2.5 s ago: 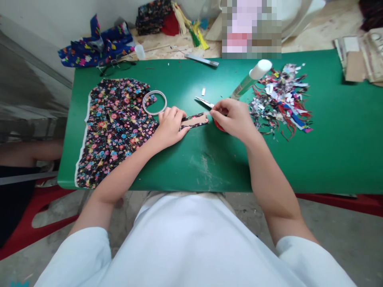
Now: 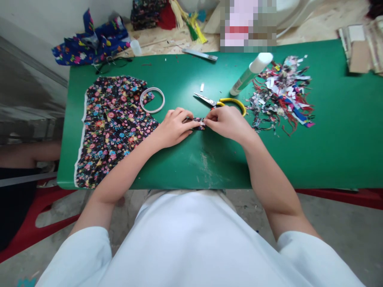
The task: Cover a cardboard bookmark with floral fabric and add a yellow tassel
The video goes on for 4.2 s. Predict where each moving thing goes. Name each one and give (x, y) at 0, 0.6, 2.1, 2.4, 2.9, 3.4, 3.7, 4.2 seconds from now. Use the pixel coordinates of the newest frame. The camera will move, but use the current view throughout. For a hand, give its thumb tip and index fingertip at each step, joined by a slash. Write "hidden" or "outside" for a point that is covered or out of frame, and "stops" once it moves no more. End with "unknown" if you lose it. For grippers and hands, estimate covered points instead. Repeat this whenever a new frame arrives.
floral fabric-covered cardboard bookmark: (193, 124) (194, 124) (190, 125) (187, 124) (186, 132) (187, 133) (186, 130) (187, 130)
small white tape piece: (203, 124) (203, 124) (196, 124) (195, 122) (195, 122) (195, 122) (194, 117) (193, 115)
left hand: (191, 130)/(200, 123) (191, 130)/(199, 125) (187, 129)/(192, 120) (193, 127)/(190, 127) (198, 124)/(191, 128) (198, 123)/(191, 128) (199, 117)/(191, 124) (194, 114)/(189, 122)
right hand: (207, 121)/(207, 127) (206, 120)/(208, 126) (197, 123)/(203, 128) (194, 125)/(205, 129) (193, 122)/(204, 128) (193, 120)/(204, 126) (191, 117)/(200, 125) (191, 118)/(200, 127)

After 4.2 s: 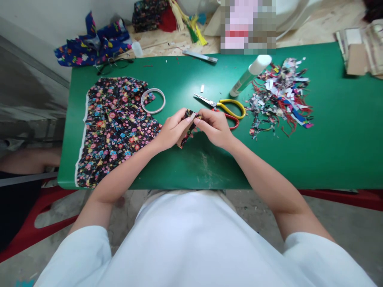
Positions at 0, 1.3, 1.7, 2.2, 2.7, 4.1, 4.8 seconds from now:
floral fabric-covered cardboard bookmark: (187, 130) (195, 131) (195, 131) (194, 134) (194, 135) (194, 135) (196, 132)
left hand: (195, 114)/(190, 122) (195, 126)/(193, 131) stops
right hand: (191, 119)/(200, 127) (199, 127)/(207, 138) stops

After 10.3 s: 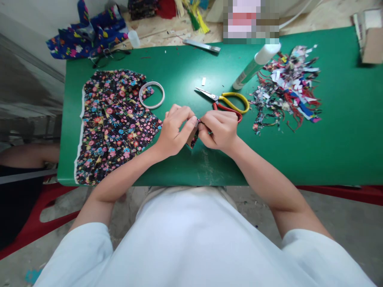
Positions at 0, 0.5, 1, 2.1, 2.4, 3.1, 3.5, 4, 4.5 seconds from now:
floral fabric-covered cardboard bookmark: (193, 135) (193, 135) (195, 125) (195, 121) (196, 122) (196, 121) (196, 120) stops
small white tape piece: hidden hidden hidden hidden hidden hidden hidden (193, 118) (201, 126)
left hand: (197, 116)/(190, 127) (199, 119)/(190, 128) (199, 120)/(193, 121) (193, 117)/(191, 124) (200, 115)/(192, 123) (194, 119)/(190, 125) (190, 121)/(188, 126) (191, 116)/(186, 123) (201, 125)/(194, 127)
right hand: (200, 123)/(208, 131) (199, 122)/(207, 130) (200, 124)/(206, 132) (199, 118)/(202, 125) (198, 117)/(202, 124) (192, 123)/(201, 131) (196, 122)/(200, 128) (212, 107)/(211, 121) (210, 97)/(208, 115)

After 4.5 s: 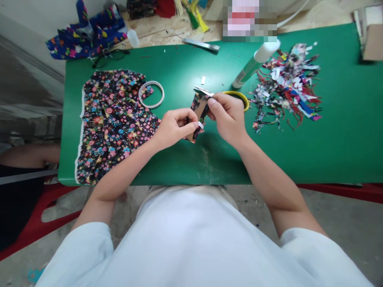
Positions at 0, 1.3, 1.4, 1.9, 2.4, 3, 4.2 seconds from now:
floral fabric-covered cardboard bookmark: (197, 117) (191, 112) (191, 112) (191, 115) (197, 117) (197, 126) (190, 132)
white tape roll: (151, 94) (151, 94) (151, 94) (151, 94) (151, 94) (151, 94) (178, 89)
left hand: (201, 123)/(194, 126) (185, 120)/(196, 115) (185, 121)/(195, 115) (185, 121)/(194, 118) (190, 124)/(197, 125) (195, 113)/(191, 104) (175, 95)/(172, 93)
right hand: (210, 95)/(208, 114) (299, 66)/(297, 64) (288, 81)/(291, 77) (285, 84)/(287, 80) (209, 100)/(212, 113) (195, 110)/(205, 121) (220, 103)/(220, 100)

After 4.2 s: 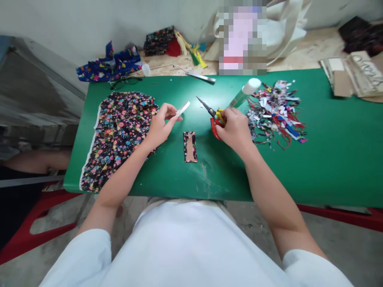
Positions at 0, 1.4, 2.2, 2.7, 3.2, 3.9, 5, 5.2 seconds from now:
scissors with yellow and red handles: (216, 116) (221, 122) (209, 124) (209, 124) (209, 125) (217, 119) stops
white tape roll: (181, 111) (204, 130) (183, 116) (184, 117) (184, 118) (164, 112) stops
small white tape piece: hidden hidden hidden hidden hidden (212, 114) (190, 137) (190, 137)
left hand: (178, 115)/(175, 113) (197, 143)/(194, 125) (188, 129)/(188, 113) (187, 131)/(187, 114) (186, 128)/(188, 120) (173, 122)/(177, 121) (187, 138)/(191, 137) (187, 136)/(192, 136)
right hand: (216, 123)/(217, 121) (205, 118)/(216, 123) (204, 126)/(211, 120) (215, 126)/(212, 123) (213, 125)/(212, 124) (216, 123)/(220, 120) (193, 135)/(195, 136) (193, 134)/(195, 136)

